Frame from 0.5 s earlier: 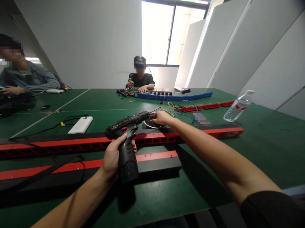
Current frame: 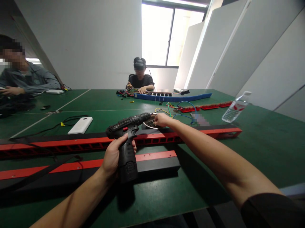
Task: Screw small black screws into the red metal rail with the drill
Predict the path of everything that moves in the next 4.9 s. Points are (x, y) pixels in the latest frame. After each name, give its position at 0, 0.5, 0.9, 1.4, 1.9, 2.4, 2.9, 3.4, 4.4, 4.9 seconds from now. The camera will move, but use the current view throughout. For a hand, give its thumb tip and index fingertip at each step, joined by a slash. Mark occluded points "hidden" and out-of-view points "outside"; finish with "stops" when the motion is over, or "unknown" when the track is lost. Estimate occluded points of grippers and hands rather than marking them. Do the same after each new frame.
black cordless drill: (126, 143) (127, 144) (131, 145) (133, 147) (133, 148) (133, 147) (133, 148) (131, 144) (139, 119) (152, 116)
small black screw: hidden (158, 120) (173, 125) (175, 124) (175, 124) (176, 124) (176, 124) (176, 122) (170, 155) (170, 156)
left hand: (129, 135)/(134, 138) (129, 137)/(136, 141) (135, 140)/(139, 144) (142, 145)/(140, 147) (141, 145)/(139, 147) (142, 145)/(139, 149) (141, 146)/(139, 149) (141, 143)/(139, 145) (123, 112)/(137, 108) unknown
right hand: (155, 124)/(156, 126) (158, 121)/(158, 123) (176, 125)/(174, 130) (179, 123)/(179, 128) (180, 124)/(180, 130) (180, 123)/(181, 130) (179, 124)/(181, 130) (181, 121)/(181, 124) (172, 174)/(172, 146) (170, 172)/(169, 152)

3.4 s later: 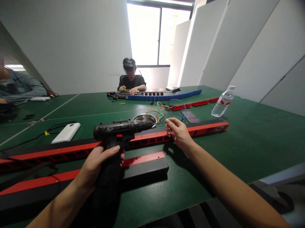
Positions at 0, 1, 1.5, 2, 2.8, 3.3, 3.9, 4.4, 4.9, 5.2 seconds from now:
black cordless drill: (112, 149) (118, 123) (130, 118) (144, 112) (150, 110) (128, 127) (102, 147) (100, 156) (89, 157) (86, 153)
red and black metal rail: (76, 181) (76, 181) (76, 181) (76, 181) (76, 181) (76, 181) (82, 182) (102, 173) stops
small black screw: (166, 122) (158, 156) (158, 157) (158, 158) (158, 159) (158, 159) hidden hidden hidden hidden
left hand: (123, 147)/(123, 149) (97, 117)/(116, 111) unknown
right hand: (167, 120)/(167, 124) (159, 175)/(159, 146) (159, 173)/(158, 152) (158, 173)/(159, 152) (158, 173)/(158, 152) (159, 173)/(159, 152) (177, 168)/(173, 148) (170, 143)/(168, 142) (149, 120)/(154, 127) (143, 120)/(146, 123)

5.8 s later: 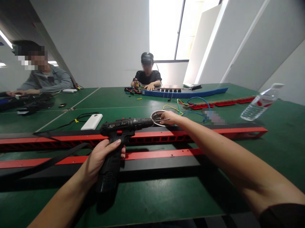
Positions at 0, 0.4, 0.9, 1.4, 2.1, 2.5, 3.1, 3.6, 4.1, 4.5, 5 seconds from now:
black cordless drill: (115, 144) (115, 145) (115, 145) (114, 144) (115, 147) (115, 149) (117, 150) stops
small black screw: hidden hidden hidden (163, 117) (175, 126) (177, 126) (176, 127) (176, 127) (175, 128) (175, 129) (175, 130)
left hand: (123, 141)/(122, 145) (123, 143)/(122, 145) (123, 142)/(122, 145) (124, 143)/(122, 146) (123, 146)/(123, 146) (124, 147)/(123, 148) (126, 149)/(124, 150) stops
right hand: (161, 124)/(161, 124) (161, 125)/(163, 124) (162, 123)/(163, 123) (164, 119)/(163, 119) (175, 127)/(176, 129) (178, 125)/(179, 131) (176, 126)/(179, 134) (175, 126)/(180, 136) (176, 127)/(180, 137) stops

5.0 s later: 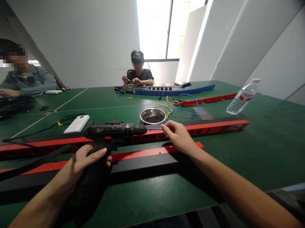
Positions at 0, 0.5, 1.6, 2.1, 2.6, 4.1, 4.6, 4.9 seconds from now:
black cordless drill: (101, 152) (101, 152) hidden hidden hidden (144, 102) (150, 102) (150, 102)
small black screw: (162, 127) (162, 127) hidden hidden hidden (159, 153) stops
right hand: (161, 125)/(166, 133) (160, 125)/(166, 133) (163, 164)/(158, 152) (157, 171)/(161, 150) stops

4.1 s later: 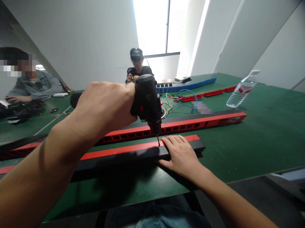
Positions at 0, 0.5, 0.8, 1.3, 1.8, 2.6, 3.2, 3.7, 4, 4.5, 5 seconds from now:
black cordless drill: (142, 101) (146, 101) (147, 101) (143, 103) (130, 120) (114, 141) (109, 137) stops
red and black metal rail: (115, 158) (115, 158) (115, 158) (115, 158) (120, 158) (131, 151) stops
left hand: (138, 107)/(135, 99) (142, 106)/(135, 95) (142, 108)/(135, 94) (138, 114)/(139, 105) unknown
right hand: (158, 160)/(162, 142) (157, 160)/(161, 142) (156, 160)/(161, 142) (157, 161)/(163, 144) (175, 158)/(177, 140) (164, 110)/(168, 123) (151, 115)/(152, 114) (150, 114)/(153, 116) (151, 114)/(153, 115) (152, 108)/(156, 112) (154, 109)/(156, 112)

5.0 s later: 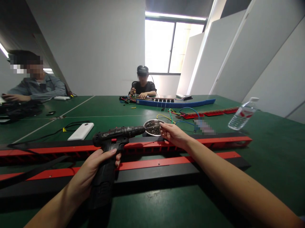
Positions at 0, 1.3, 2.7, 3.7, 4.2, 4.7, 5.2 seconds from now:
black cordless drill: (109, 155) (109, 155) (109, 155) (100, 145) (117, 137) (135, 128) (157, 117)
small black screw: (160, 125) (160, 126) (160, 127) (162, 147) (163, 153) (163, 161) (165, 172)
left hand: (119, 153)/(119, 154) (122, 153)/(119, 152) (121, 154)/(119, 153) (105, 162)/(99, 156) unknown
right hand: (160, 124)/(160, 128) (159, 125)/(162, 127) (158, 125)/(161, 130) (163, 162)/(159, 150) (161, 182)/(155, 161) (157, 183)/(159, 159) (157, 182)/(161, 162)

